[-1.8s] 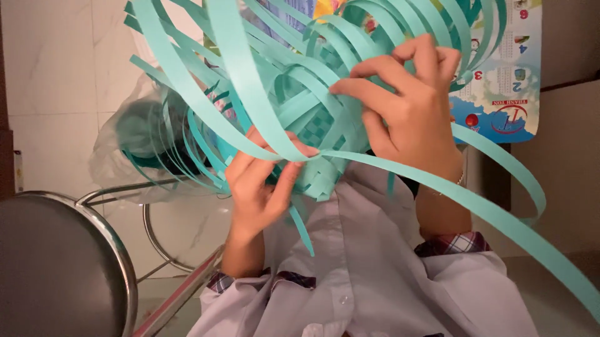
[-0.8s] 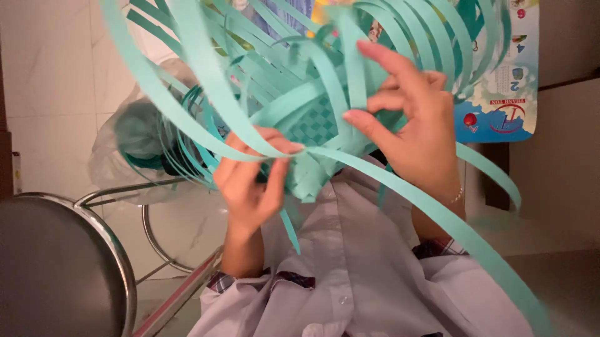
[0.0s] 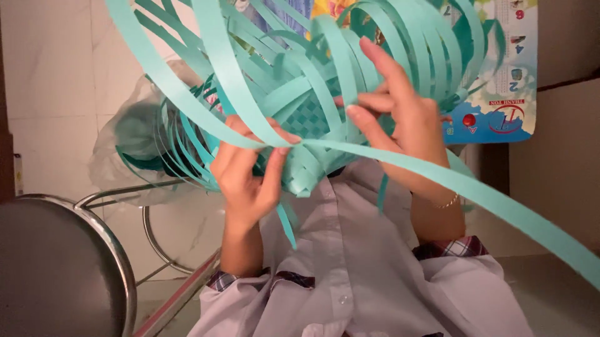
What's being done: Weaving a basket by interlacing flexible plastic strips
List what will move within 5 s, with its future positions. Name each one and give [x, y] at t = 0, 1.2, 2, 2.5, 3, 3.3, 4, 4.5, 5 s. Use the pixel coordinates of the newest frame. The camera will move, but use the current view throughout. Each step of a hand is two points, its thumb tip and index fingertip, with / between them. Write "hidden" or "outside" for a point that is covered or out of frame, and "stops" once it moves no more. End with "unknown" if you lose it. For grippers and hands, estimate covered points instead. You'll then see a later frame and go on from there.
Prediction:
teal plastic strip basket: [314, 105] [314, 106] [315, 105] [314, 105] [313, 105] [321, 105] [335, 107] [335, 106] [329, 103]
left hand: [280, 138]/[293, 137] [296, 139]/[295, 132] [307, 139]/[289, 148] [304, 141]/[298, 138] [302, 140]/[293, 141] [311, 140]/[295, 146] [317, 143]/[298, 147] [314, 140]/[297, 145] [307, 129]/[290, 136]
right hand: [350, 106]/[364, 44] [337, 124]/[344, 122] [333, 129]/[355, 136] [335, 126]/[363, 136] [336, 128]/[363, 140] [347, 135]/[356, 138] [356, 131]/[349, 134] [349, 142]/[356, 137] [352, 152]/[350, 154]

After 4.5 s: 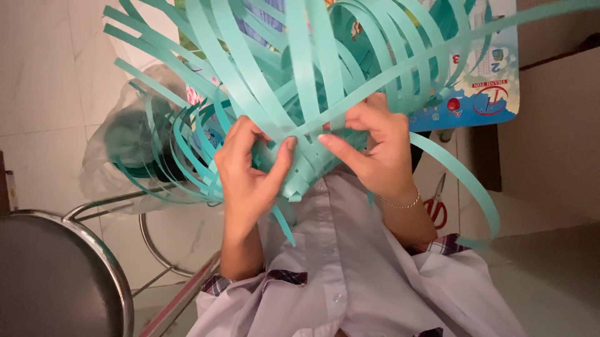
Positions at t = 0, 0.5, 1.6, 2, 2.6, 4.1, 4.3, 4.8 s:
left hand: [289, 136]/[272, 143] [282, 126]/[265, 134] [290, 144]/[292, 146] [288, 143]/[291, 144] [279, 132]/[273, 125] [288, 150]/[296, 152] [291, 147]/[295, 146] [277, 131]/[271, 123]
right hand: [324, 136]/[331, 130] [326, 146]/[324, 148] [331, 102]/[329, 86] [325, 108]/[323, 102] [325, 117]/[328, 117] [346, 109]/[342, 106] [317, 117]/[351, 93] [322, 137]/[326, 141]

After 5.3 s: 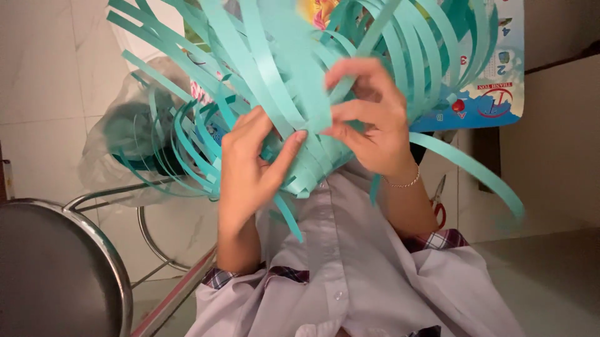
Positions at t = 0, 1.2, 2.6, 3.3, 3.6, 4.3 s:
teal plastic strip basket: [309, 101] [296, 104] [291, 107] stops
left hand: [299, 131]/[283, 138] [270, 127]/[255, 143] [273, 141]/[267, 148] [278, 146]/[259, 161] [257, 164]/[252, 124] [242, 138]/[242, 111]
right hand: [327, 119]/[322, 119] [341, 114]/[334, 120] [348, 105]/[350, 112] [291, 152]/[290, 149] [292, 149]/[338, 161] [308, 168]/[343, 180]

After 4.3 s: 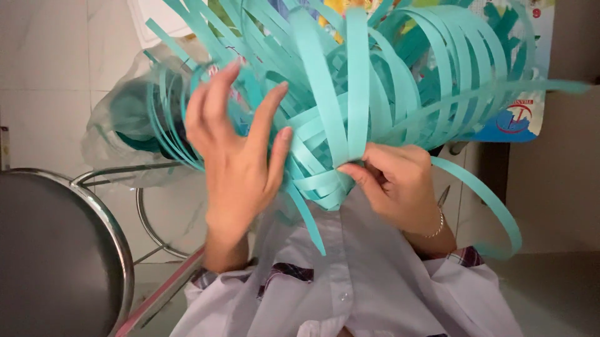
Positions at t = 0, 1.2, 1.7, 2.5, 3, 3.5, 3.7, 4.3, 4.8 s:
teal plastic strip basket: [333, 101] [351, 95] [355, 93] [352, 93] [350, 91] [347, 89] [352, 94] [354, 95] [359, 95]
left hand: [285, 126]/[285, 99] [297, 152]/[291, 155] [301, 146]/[300, 163] [343, 128]/[321, 134] [340, 117]/[301, 126] [329, 112]/[299, 117] [350, 134]/[313, 130] [335, 131]/[308, 121] [330, 138]/[323, 131]
right hand: [342, 164]/[375, 180] [350, 134]/[379, 153] [358, 124]/[385, 147] [344, 133]/[367, 149] [371, 123]/[383, 128] [386, 128]/[374, 135] [354, 126]/[359, 123] [344, 114]/[462, 26] [349, 105]/[443, 30]

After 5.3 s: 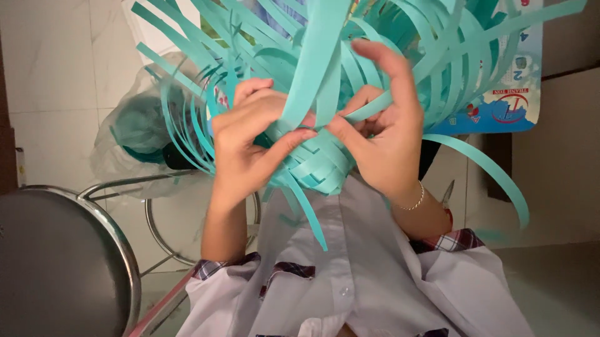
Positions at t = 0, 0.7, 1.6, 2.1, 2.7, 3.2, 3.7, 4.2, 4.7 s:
teal plastic strip basket: [328, 97] [328, 96] [324, 98] [325, 95] [326, 101] [320, 102] [311, 104] [319, 102] [320, 107]
left hand: [312, 127]/[304, 125] [286, 119]/[274, 95] [305, 129]/[299, 119] [318, 127]/[304, 117] [324, 148]/[317, 136] [320, 149]/[308, 138] [314, 152]/[271, 137] [303, 158]/[294, 142] [300, 190]/[285, 155]
right hand: [332, 112]/[357, 57] [337, 109]/[341, 105] [343, 109]/[347, 118] [349, 118]/[349, 119] [351, 143]/[337, 113] [343, 148]/[352, 151] [329, 140]/[351, 143] [331, 138]/[348, 113] [336, 148]/[346, 152]

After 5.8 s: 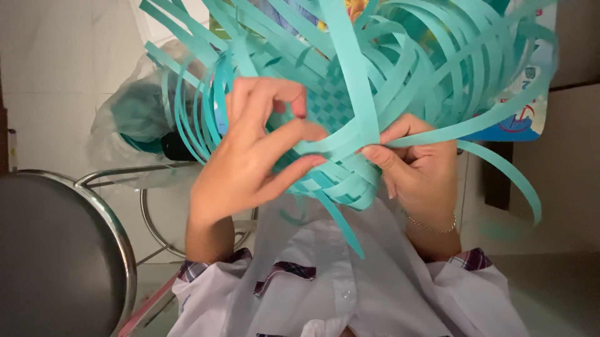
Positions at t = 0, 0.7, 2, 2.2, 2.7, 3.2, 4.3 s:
left hand: [323, 152]/[319, 138] [338, 146]/[325, 120] [314, 113]/[310, 91] [314, 122]/[283, 69] [324, 124]/[338, 112] [322, 117]/[323, 88] [340, 136]/[336, 116]
right hand: [366, 146]/[380, 154] [362, 146]/[375, 149] [364, 138]/[378, 145] [363, 137]/[374, 145] [357, 135]/[367, 142] [359, 137]/[372, 139] [362, 134]/[372, 141]

